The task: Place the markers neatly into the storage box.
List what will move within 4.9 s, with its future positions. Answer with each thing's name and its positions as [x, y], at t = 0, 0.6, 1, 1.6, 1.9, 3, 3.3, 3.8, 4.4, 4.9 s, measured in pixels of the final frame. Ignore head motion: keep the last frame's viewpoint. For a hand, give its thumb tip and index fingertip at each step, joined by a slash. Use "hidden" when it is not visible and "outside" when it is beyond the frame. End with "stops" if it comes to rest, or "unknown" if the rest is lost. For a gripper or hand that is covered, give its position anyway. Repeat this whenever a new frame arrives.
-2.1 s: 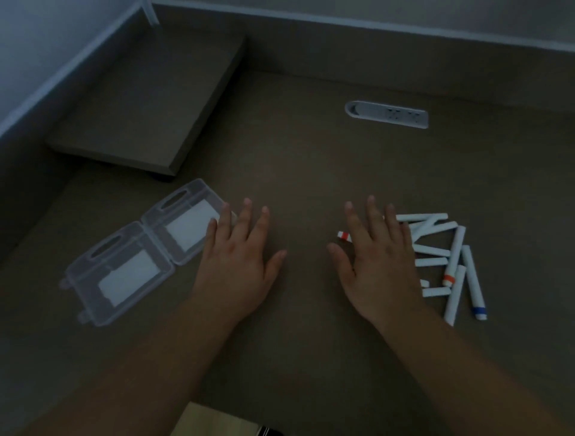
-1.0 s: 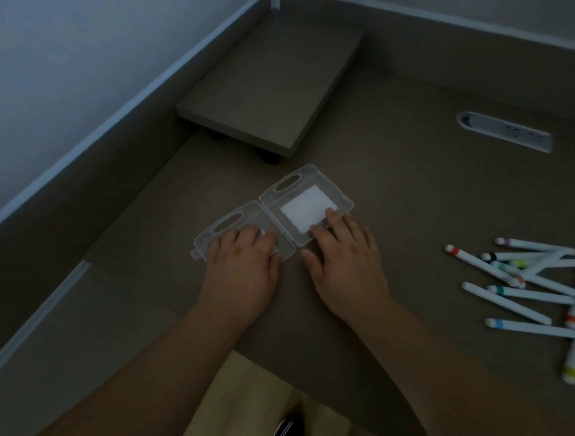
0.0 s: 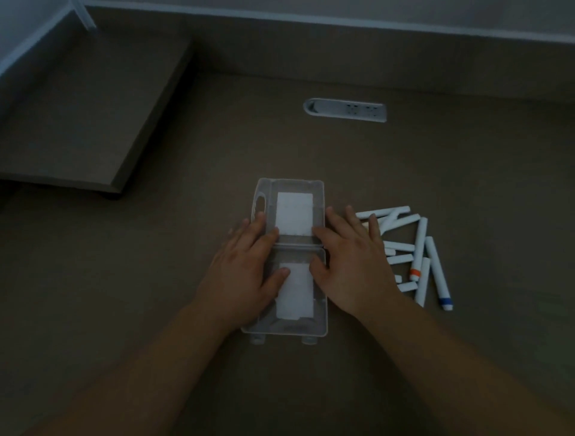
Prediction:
clear plastic storage box: [287, 253] [306, 240] stops
white marker with brown band: [386, 223] [386, 223] [386, 223] [393, 230] [398, 221] [338, 203] stops
white marker with purple band: [378, 213] [378, 213] [378, 213] [378, 213] [378, 213] [378, 213] [378, 213] [391, 212] [376, 205] [331, 204]
left hand: [289, 267]/[277, 222] [295, 250]/[289, 206] [293, 251]/[287, 205] [293, 249]/[288, 203] stops
right hand: [309, 254]/[312, 226] [332, 242]/[334, 218] [343, 231]/[342, 212] [391, 213]/[392, 213] [388, 215]/[388, 208] [335, 198]/[338, 196] [340, 202]/[343, 207] [397, 198]/[391, 200] [376, 199]/[372, 195] [336, 200]/[326, 192]

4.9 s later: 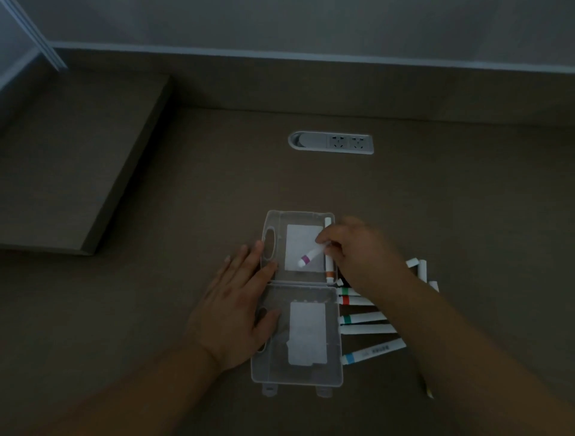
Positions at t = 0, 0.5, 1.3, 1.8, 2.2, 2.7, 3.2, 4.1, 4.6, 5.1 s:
white marker with black band: [370, 272] [370, 272] [370, 272] [370, 272] [370, 272] [367, 272] [369, 270] [309, 247] stops
right hand: [326, 247]/[315, 238] [315, 238]/[312, 237] [317, 248]/[324, 209] [316, 251]/[320, 215] [356, 232]/[353, 218] [355, 270]/[349, 260] [355, 271]/[352, 268] [313, 254]/[300, 250] [306, 243]/[308, 223] [308, 248]/[306, 222]

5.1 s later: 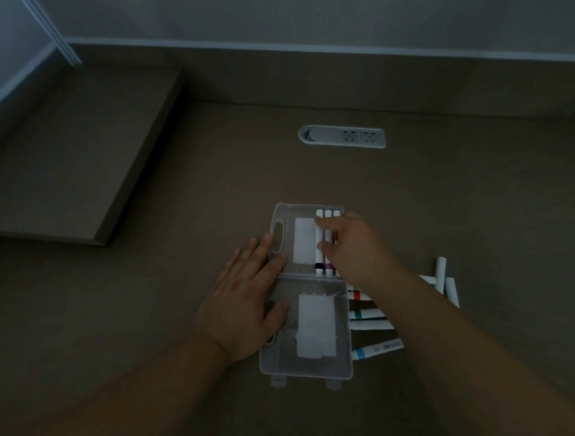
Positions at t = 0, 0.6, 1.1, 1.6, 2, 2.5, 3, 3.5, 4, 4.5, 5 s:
white marker with lime band: hidden [396, 276] [377, 253] [311, 245] stops
white marker with orange band: [439, 289] [439, 289] [439, 289] [439, 289] [439, 289] [439, 289] [439, 289] [440, 296] [356, 239] [302, 241] [300, 240]
right hand: [319, 241]/[317, 216] [391, 273]/[386, 266] [375, 254]/[373, 248] [315, 241]/[306, 237] [311, 241]/[305, 240] [305, 244]/[303, 240] [383, 235]/[381, 232] [426, 270]/[435, 269] [347, 216]/[352, 210] [299, 220]/[306, 222] [297, 234]/[301, 235]

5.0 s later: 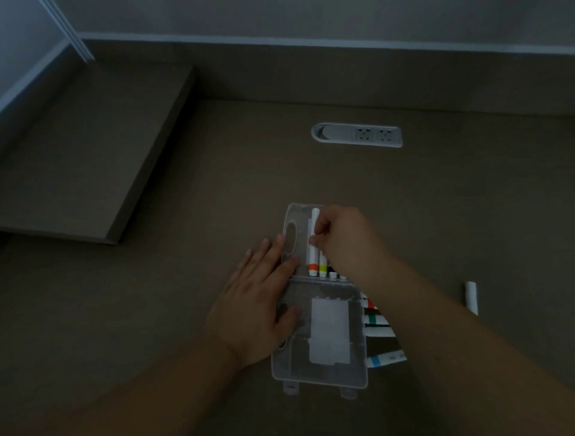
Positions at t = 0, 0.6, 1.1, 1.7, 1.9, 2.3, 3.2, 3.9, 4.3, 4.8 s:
white marker with dark blue band: [474, 316] [477, 322] [480, 328] [413, 273] [333, 255] [309, 240] stops
white marker with light green band: [401, 297] [401, 297] [401, 297] [401, 297] [401, 297] hidden hidden [402, 296] [399, 280] [354, 343]
right hand: [311, 236]/[315, 236] [391, 241]/[394, 242] [471, 301]/[483, 305] [406, 250]/[411, 245] [328, 233]/[333, 228] [301, 222]/[311, 221] [313, 236]/[311, 233] [409, 299]/[402, 293] [404, 283]/[394, 270] [363, 331]/[347, 330]

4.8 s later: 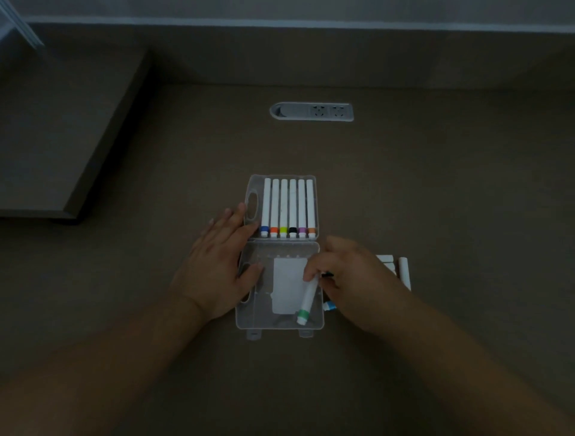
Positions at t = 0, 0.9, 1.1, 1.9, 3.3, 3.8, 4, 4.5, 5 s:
white marker with red band: [355, 258] [355, 258] [357, 257] [302, 278] [304, 282] stops
right hand: [317, 277]/[302, 277] [332, 256]/[328, 254] [356, 253]/[347, 247] [301, 274]/[289, 267] [297, 282]/[292, 237] [297, 283]/[294, 231] [306, 276]/[303, 245] [406, 282]/[424, 288] [386, 275]/[395, 274]

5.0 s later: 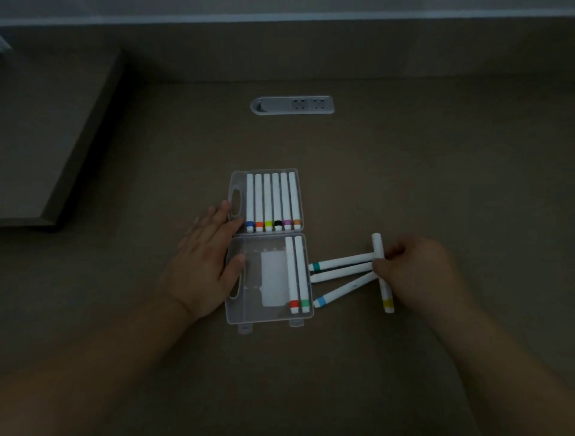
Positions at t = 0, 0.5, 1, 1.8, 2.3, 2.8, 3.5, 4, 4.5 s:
white marker with yellow band: [383, 273] [285, 271] [280, 276] stops
white marker with teal band: [344, 262] [344, 262] [344, 262] [344, 262] [343, 258] [325, 241] [272, 276] stops
right hand: [371, 262]/[379, 260] [277, 255]/[284, 246] [273, 256]/[282, 246] [320, 242]/[323, 244] [346, 258]/[339, 248] [325, 243]/[324, 241] [280, 278]/[269, 271] [261, 278]/[258, 272] [327, 251]/[322, 248]

